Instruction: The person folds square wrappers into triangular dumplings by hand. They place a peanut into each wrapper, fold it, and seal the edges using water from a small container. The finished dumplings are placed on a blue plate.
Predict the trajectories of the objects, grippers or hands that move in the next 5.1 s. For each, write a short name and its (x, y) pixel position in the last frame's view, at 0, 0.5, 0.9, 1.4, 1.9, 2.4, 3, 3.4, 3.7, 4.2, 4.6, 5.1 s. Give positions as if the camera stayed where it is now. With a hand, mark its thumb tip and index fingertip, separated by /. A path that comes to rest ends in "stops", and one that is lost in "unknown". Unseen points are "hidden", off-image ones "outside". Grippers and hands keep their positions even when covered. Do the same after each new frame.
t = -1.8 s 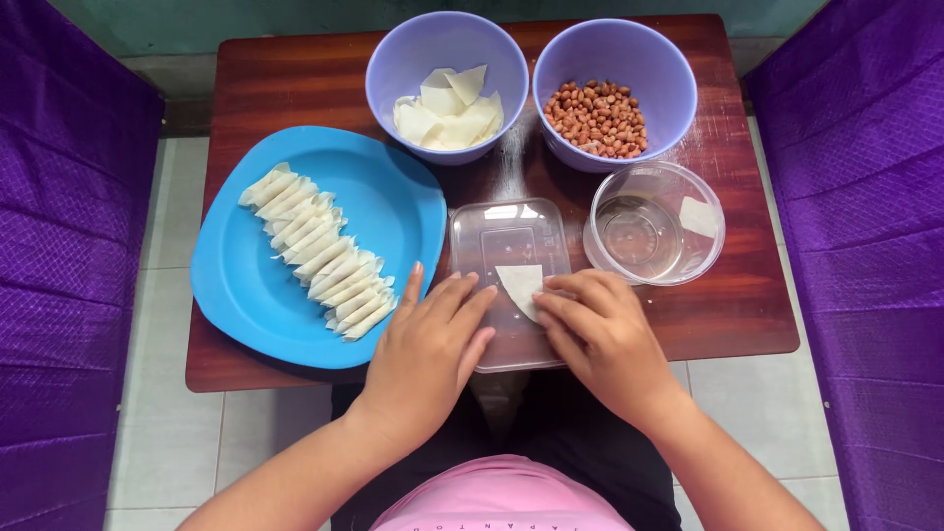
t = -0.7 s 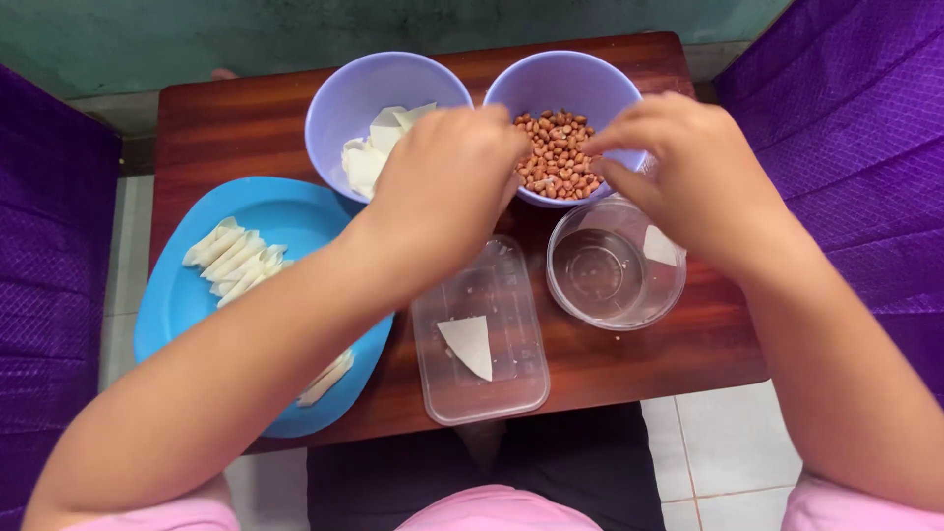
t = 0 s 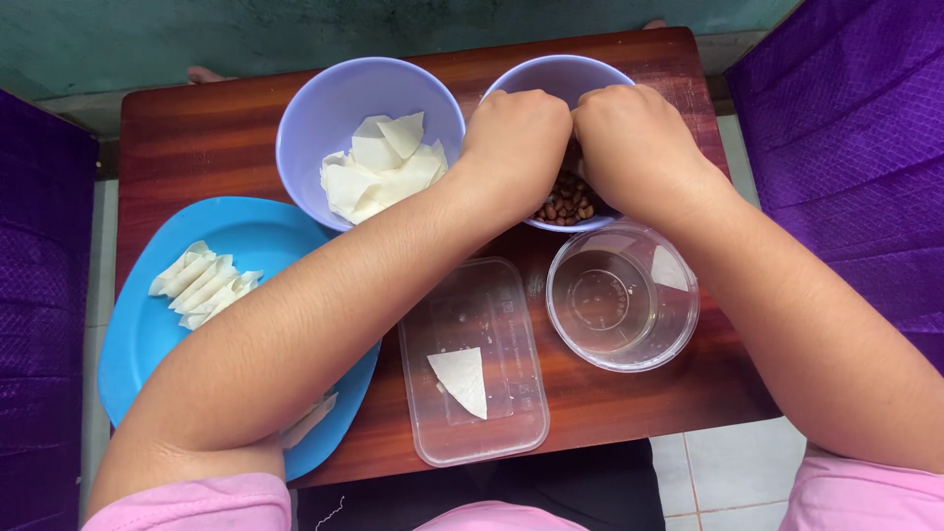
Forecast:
pinch of peanuts: hidden hidden (531, 250) (472, 409) (470, 408) hidden hidden hidden hidden hidden hidden hidden
left hand: (538, 136)/(545, 151) (535, 132)/(545, 129) (527, 265)/(530, 280) (463, 430)/(470, 396) (468, 403)/(478, 368) (460, 408)/(468, 378) (466, 414)/(470, 380) (464, 408)/(470, 381) (465, 408)/(471, 383) (465, 411)/(466, 384) (468, 415)/(469, 386) (461, 419)/(458, 425)
right hand: (596, 146)/(595, 151) (576, 145)/(580, 137) (527, 273)/(540, 256) (479, 413)/(474, 399) (477, 413)/(472, 402) (482, 414)/(472, 409) (476, 424)/(468, 409) (477, 421)/(469, 406) (478, 416)/(468, 400) (472, 426)/(464, 403) (476, 413)/(471, 404) (477, 408)/(470, 400)

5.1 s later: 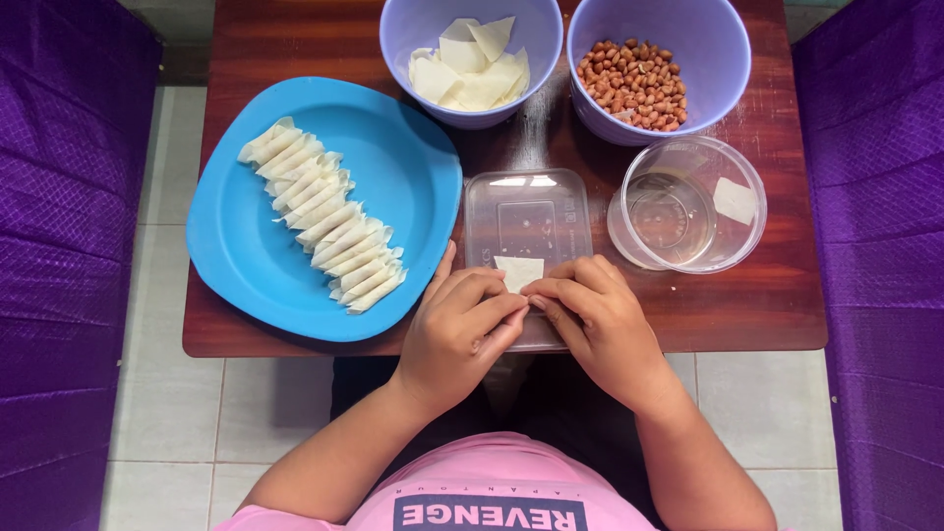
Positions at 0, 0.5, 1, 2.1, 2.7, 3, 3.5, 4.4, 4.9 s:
left hand: (522, 305)/(519, 309) (523, 302)/(522, 301) (521, 301)/(519, 300) (516, 306)/(516, 296) (517, 305)/(512, 296) (517, 304)/(513, 290) (518, 301)/(513, 291) (513, 296)/(513, 277) (515, 295)/(513, 283)

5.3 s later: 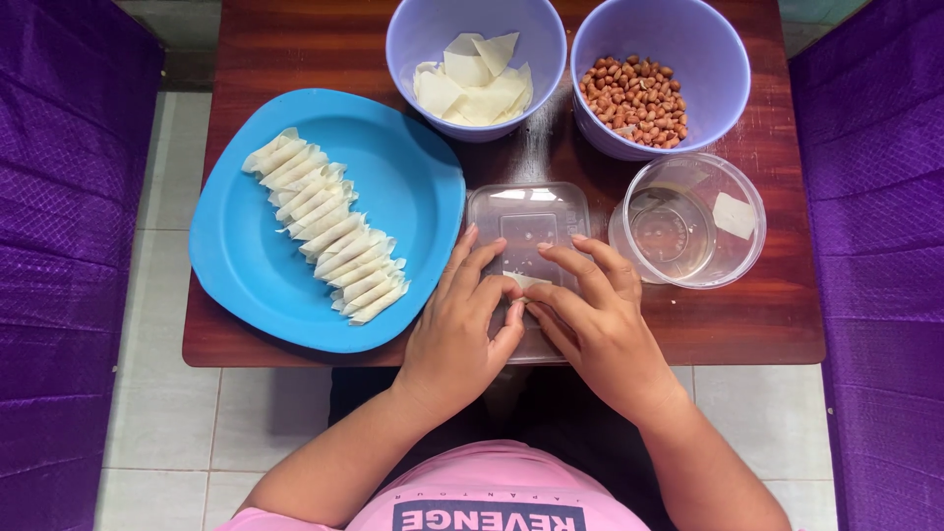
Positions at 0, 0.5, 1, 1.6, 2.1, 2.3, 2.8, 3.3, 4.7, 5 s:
right hand: (532, 304)/(527, 294) (531, 300)/(528, 293) (532, 300)/(526, 290) (647, 284)/(667, 286) (642, 276)/(670, 284) (643, 276)/(671, 276) (639, 272)/(678, 258) (558, 294)/(542, 283) (541, 293)/(508, 276) (552, 290)/(519, 278)

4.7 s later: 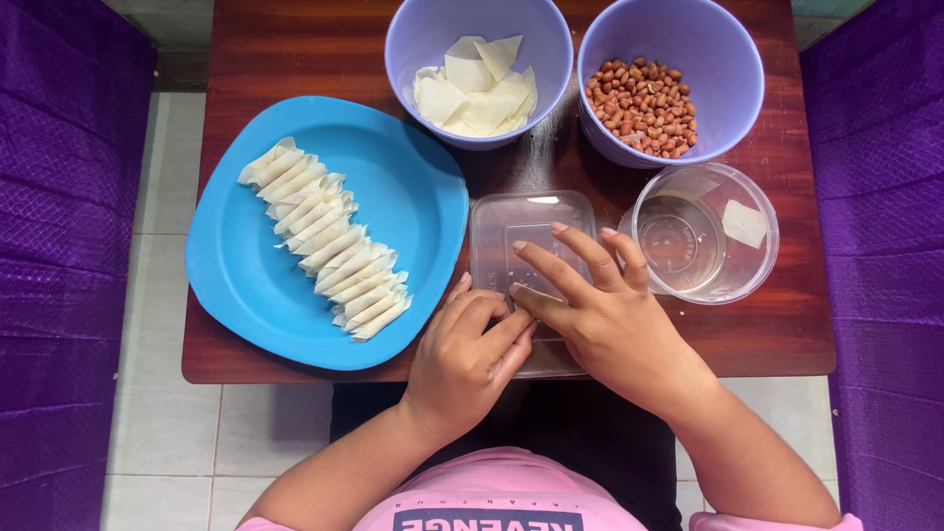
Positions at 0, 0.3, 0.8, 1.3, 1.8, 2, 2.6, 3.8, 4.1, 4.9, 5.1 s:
white triangular dough wrapper: (515, 301) (523, 299) (527, 299) (527, 296) (532, 307) (531, 311) (534, 315) (535, 309) (539, 308) (538, 320) (538, 318)
right hand: (548, 306)/(514, 290) (559, 303)/(525, 291) (564, 318)/(530, 286) (542, 310)/(542, 300) (543, 331)/(544, 314) (544, 323)/(544, 311) (540, 322)/(537, 308) (542, 314)/(542, 302) (540, 318)/(541, 293) (542, 330)/(540, 316) (551, 334)/(544, 306)

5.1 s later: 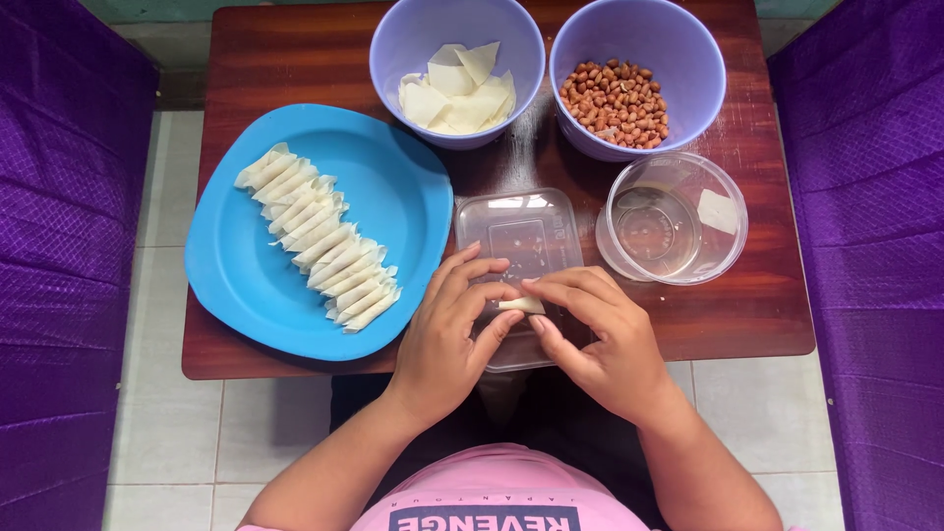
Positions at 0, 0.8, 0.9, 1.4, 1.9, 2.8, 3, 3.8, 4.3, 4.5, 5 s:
white triangular dough wrapper: (521, 305) (528, 310) (529, 311) (510, 278) (525, 297) (521, 300) (519, 300) (520, 304) (521, 305) (525, 304) (518, 300)
left hand: (522, 311)/(515, 298) (518, 316)/(520, 301) (518, 316)/(520, 299) (511, 309)/(492, 242) (496, 308)/(518, 291) (523, 315)/(520, 299) (521, 315)/(517, 303) (519, 321)/(515, 298) (519, 320)/(511, 310) (518, 320)/(511, 308) (517, 316)/(511, 302)
right hand: (533, 320)/(525, 293) (521, 322)/(519, 310) (522, 321)/(525, 312) (517, 283)/(516, 277) (526, 314)/(529, 302) (531, 314)/(529, 302) (533, 316)/(527, 301) (530, 324)/(531, 312) (531, 320)/(526, 309) (534, 319)/(525, 304) (532, 312)/(528, 303)

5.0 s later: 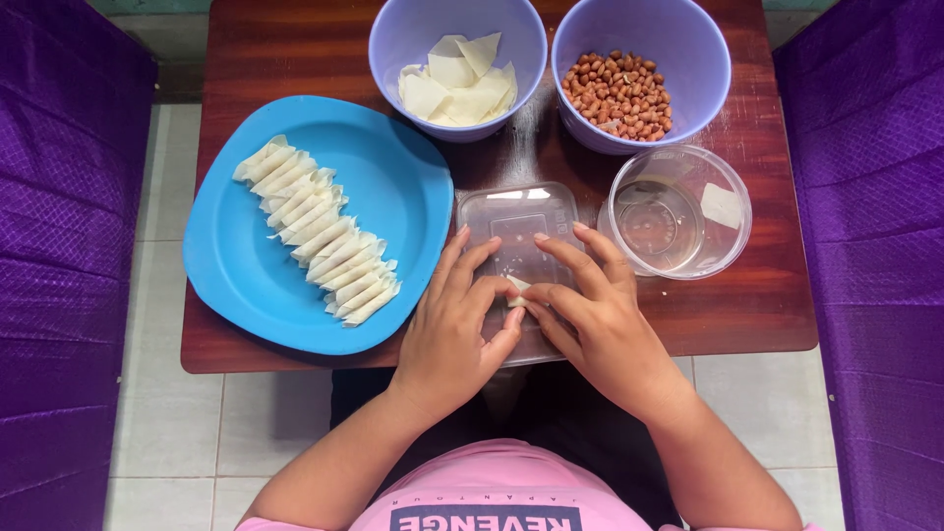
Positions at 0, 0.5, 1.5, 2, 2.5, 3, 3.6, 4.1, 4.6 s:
white triangular dough wrapper: (518, 294) (517, 293) (516, 290) (520, 291) (519, 296) (525, 308) (526, 310) (518, 309) (529, 322)
left hand: (516, 309)/(511, 296) (517, 309)/(510, 297) (514, 301)/(507, 281) (513, 300)/(510, 287) (519, 305)/(517, 279) (528, 314)/(526, 296) (524, 320)/(515, 305) (526, 322)/(517, 307) (520, 333)/(522, 317)
right hand: (532, 306)/(528, 296) (531, 305)/(524, 295) (529, 297)/(525, 288) (527, 299)/(523, 283) (525, 302)/(523, 296) (533, 312)/(524, 310) (534, 320)/(520, 297) (536, 325)/(525, 314) (536, 329)/(533, 319)

